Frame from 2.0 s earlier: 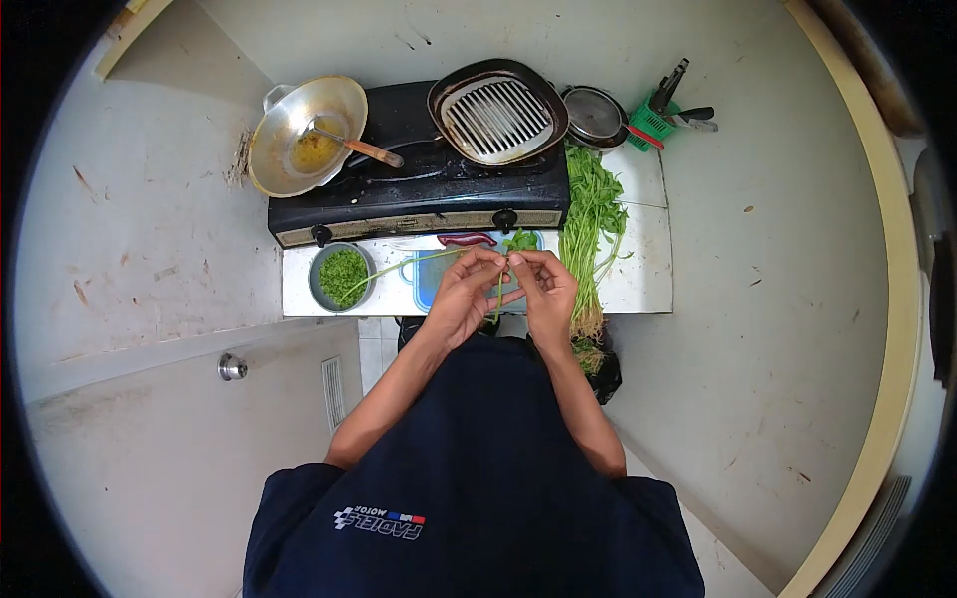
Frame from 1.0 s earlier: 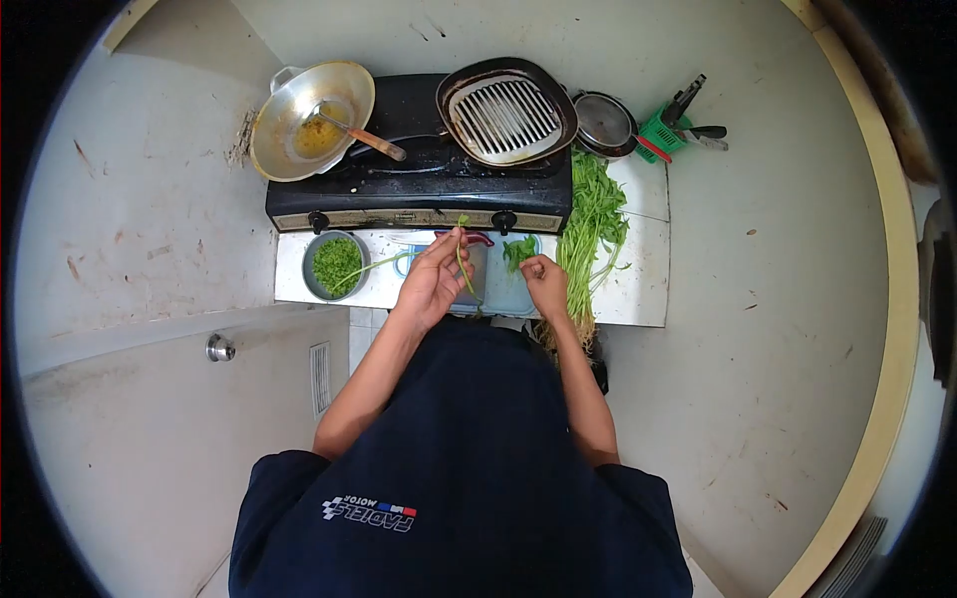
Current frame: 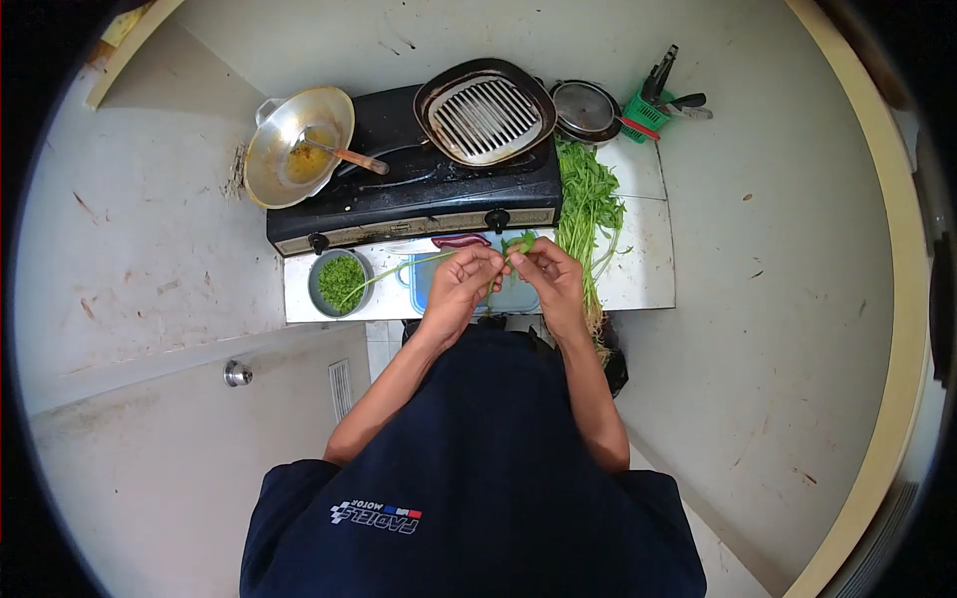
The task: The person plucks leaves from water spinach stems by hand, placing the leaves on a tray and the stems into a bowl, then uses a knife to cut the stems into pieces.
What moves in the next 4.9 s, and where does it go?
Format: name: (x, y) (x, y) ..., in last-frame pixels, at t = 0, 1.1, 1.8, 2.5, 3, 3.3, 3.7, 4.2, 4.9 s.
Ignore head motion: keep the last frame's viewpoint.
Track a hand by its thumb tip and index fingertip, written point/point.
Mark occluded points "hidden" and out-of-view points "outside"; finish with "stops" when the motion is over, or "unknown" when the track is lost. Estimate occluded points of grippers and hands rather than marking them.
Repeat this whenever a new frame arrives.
water spinach stem: (490, 290) (494, 304) (433, 289) (377, 282) (376, 275) (379, 279) (379, 283) (355, 275) (363, 278)
water spinach stem: (407, 263) (407, 263) (407, 263) (407, 263) (407, 263) (405, 283) (405, 289) (387, 283) (398, 289)
small water spinach leaf: (517, 247) (510, 274) (516, 246) hidden hidden hidden hidden hidden hidden
left hand: (496, 261)/(502, 259) (486, 274)/(492, 271) (416, 263)/(420, 261) (299, 289)/(304, 287) (318, 295)/(321, 294) (321, 307)/(324, 303) (318, 299)/(318, 299) (344, 277)/(347, 263) (365, 279)/(372, 277)
right hand: (514, 259)/(512, 253) (504, 281)/(510, 279) (513, 258)/(518, 257) (448, 281)/(447, 286) (448, 256)/(447, 249) (449, 259)/(447, 247) (449, 265)/(448, 252) (412, 285)/(414, 280) (390, 284)/(396, 273)

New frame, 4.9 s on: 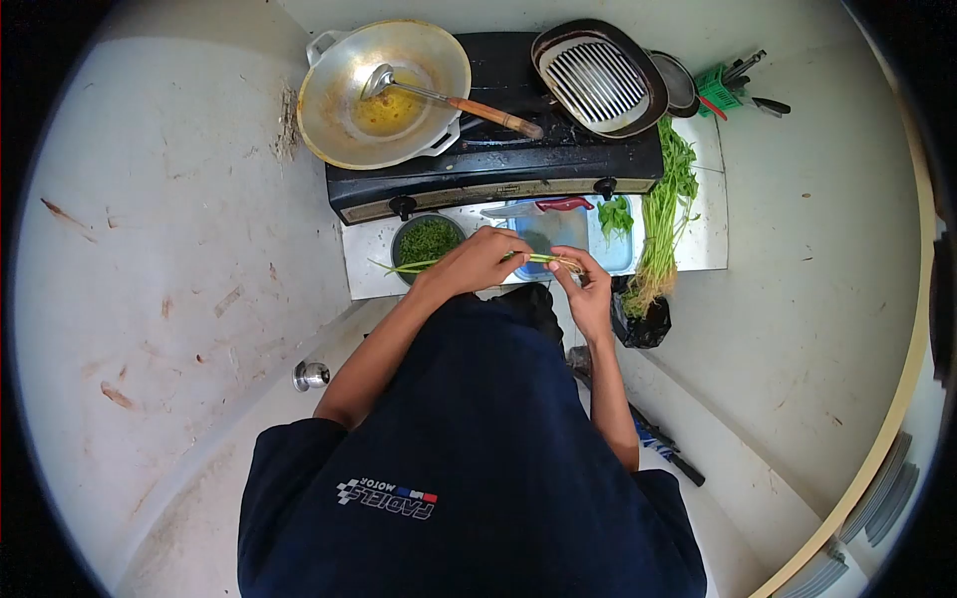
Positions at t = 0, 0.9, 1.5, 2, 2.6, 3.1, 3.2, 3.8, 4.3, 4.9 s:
red-handled knife: (546, 206) (546, 206) (537, 218) (606, 247) (576, 263) (576, 264) (575, 264) (573, 262) stops
water spinach stem: (516, 257) (535, 239) (493, 257) (493, 252) (491, 245) (492, 250) (492, 250) (495, 253) stops
water spinach stem: (516, 259) (512, 238) (475, 254) (476, 254) (473, 248) (474, 249) stops
left hand: (527, 260)/(529, 256) (537, 246)/(533, 240) (497, 261)/(499, 246) (539, 230)/(540, 222) (543, 244)/(549, 231) (549, 245)/(548, 234) (551, 245)/(549, 235) (546, 243)/(546, 238) (552, 241)/(551, 235) (552, 243)/(553, 236)
right hand: (553, 264)/(553, 251) (599, 217)/(597, 211) (568, 233)/(561, 215) (611, 268)/(616, 267) (589, 280)/(595, 281) (588, 282)/(594, 281) (588, 282)/(593, 282) stops

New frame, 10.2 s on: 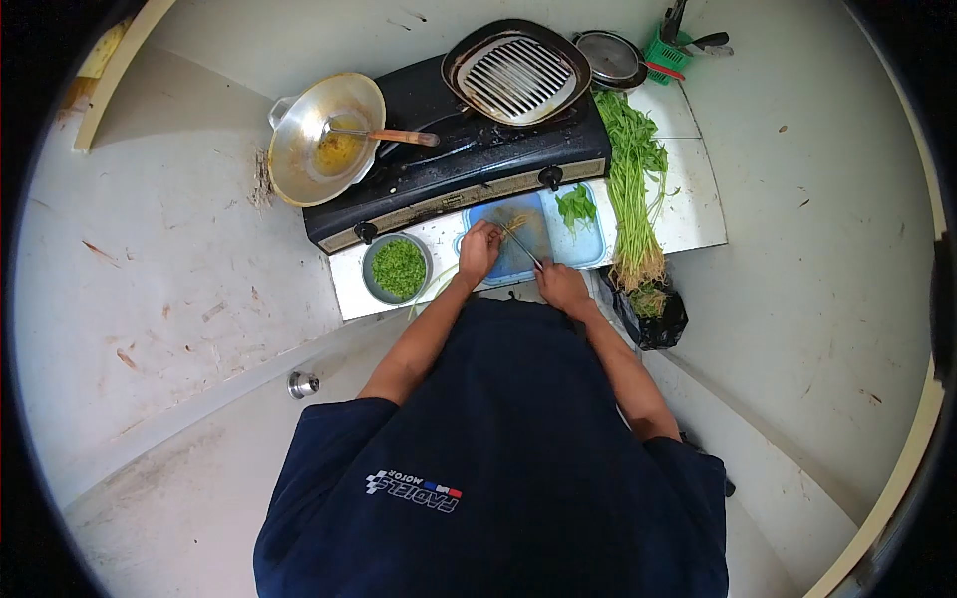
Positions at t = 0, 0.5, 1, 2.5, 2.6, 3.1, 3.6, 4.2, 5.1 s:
left hand: (497, 237)/(499, 234) (497, 237)/(498, 234) (498, 237)/(499, 234) (502, 240)/(495, 235) (500, 240)/(493, 232) (499, 242)/(480, 221) (498, 241)/(492, 233) (496, 243)/(489, 237) (468, 239)/(467, 236)
right hand: (536, 270)/(547, 270) (534, 269)/(546, 269) (530, 265)/(543, 265) (548, 263)/(556, 258) (552, 260)/(559, 255) (548, 258)/(554, 251) (549, 257)/(559, 255) (543, 259)/(554, 258) (551, 261)/(554, 249)

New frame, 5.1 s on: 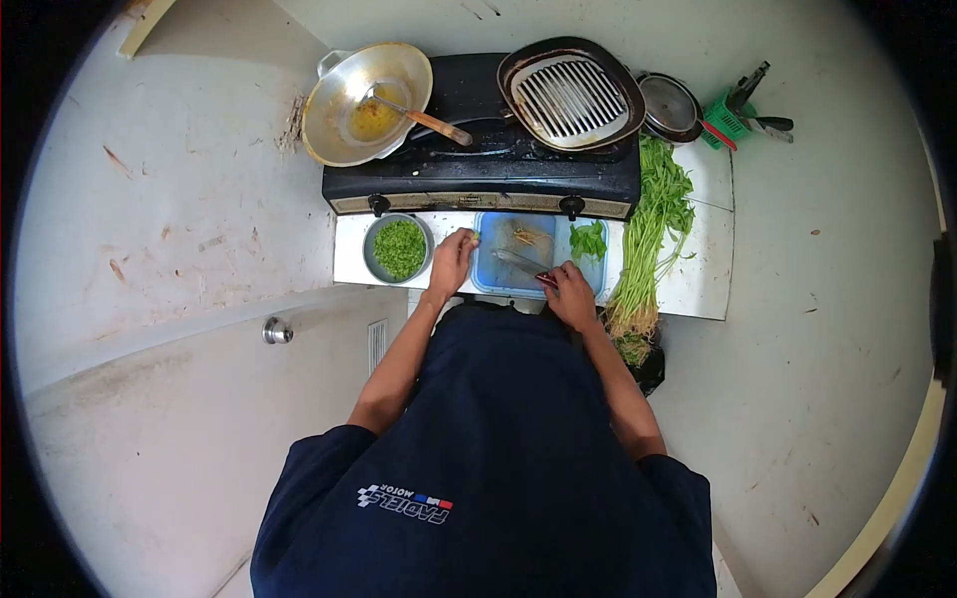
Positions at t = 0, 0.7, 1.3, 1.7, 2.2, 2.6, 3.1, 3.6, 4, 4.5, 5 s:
water spinach stem: (449, 262) (425, 273) (463, 248) (450, 236) (446, 234) (442, 230) stops
water spinach stem: (449, 265) (426, 287) (464, 249) (451, 243) (446, 240) (441, 236) stops
water spinach root ends: (525, 235) (525, 235) (525, 235) (525, 235) (525, 235) (525, 235) (525, 235) (523, 234) (516, 240) (531, 255) (535, 262)
left hand: (473, 243)/(473, 239) (497, 272)/(492, 253) (440, 248)/(443, 240) (403, 254)/(408, 235) (395, 241)/(399, 225) (401, 229)/(404, 218) (473, 243)/(476, 238) (475, 250)/(476, 245) (494, 240)/(497, 232) (524, 248)/(525, 240) (531, 259)/(533, 253)
right hand: (547, 287)/(553, 276) (508, 270)/(505, 257) (504, 242)/(503, 239) (498, 236)/(496, 233) (498, 242)/(497, 232) (512, 265)/(514, 258) (531, 248)/(533, 232) (529, 240)/(525, 231) (519, 242)/(517, 234) (536, 249)/(535, 242) (541, 258)/(542, 251)

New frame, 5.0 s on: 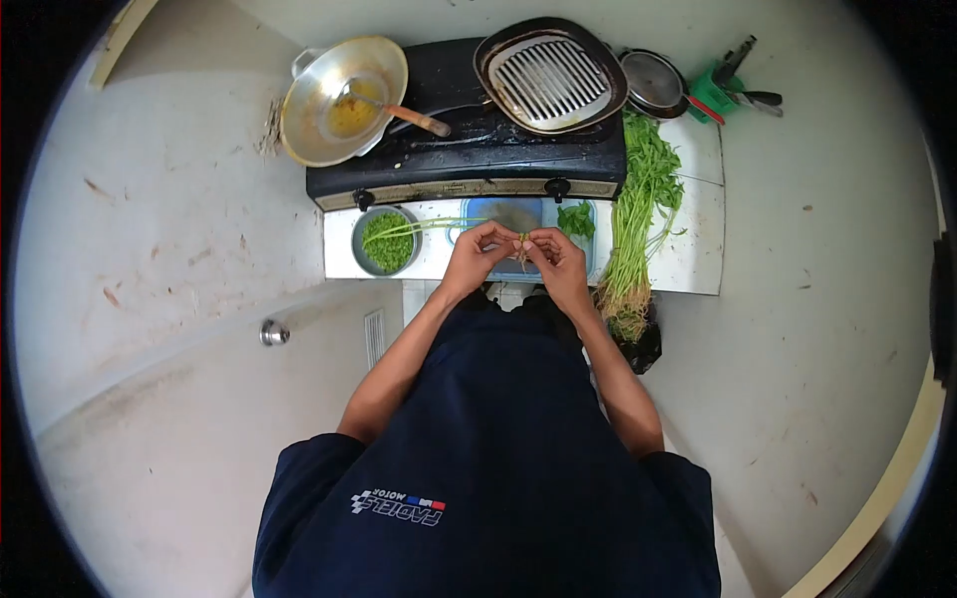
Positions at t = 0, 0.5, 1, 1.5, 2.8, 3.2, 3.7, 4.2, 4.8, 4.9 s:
water spinach root ends: (522, 248) (509, 272) (539, 337) (546, 367) (637, 353) (646, 340) hidden hidden hidden hidden
left hand: (517, 247)/(519, 240) (501, 269)/(507, 262) (540, 332)/(545, 328) (546, 361)/(551, 357) (638, 353)/(640, 350) (610, 336)/(614, 333) (565, 349)/(569, 349) (501, 271)/(502, 268) (454, 233)/(462, 212) (456, 232)/(462, 210)
right hand: (527, 245)/(527, 237) (510, 272)/(514, 267) (545, 337)/(548, 334) (552, 365)/(555, 363) (636, 355)/(639, 354) (613, 365)/(621, 365) (556, 368)/(563, 361) (564, 314)/(565, 304) (514, 269)/(516, 260) (513, 266)/(516, 258)

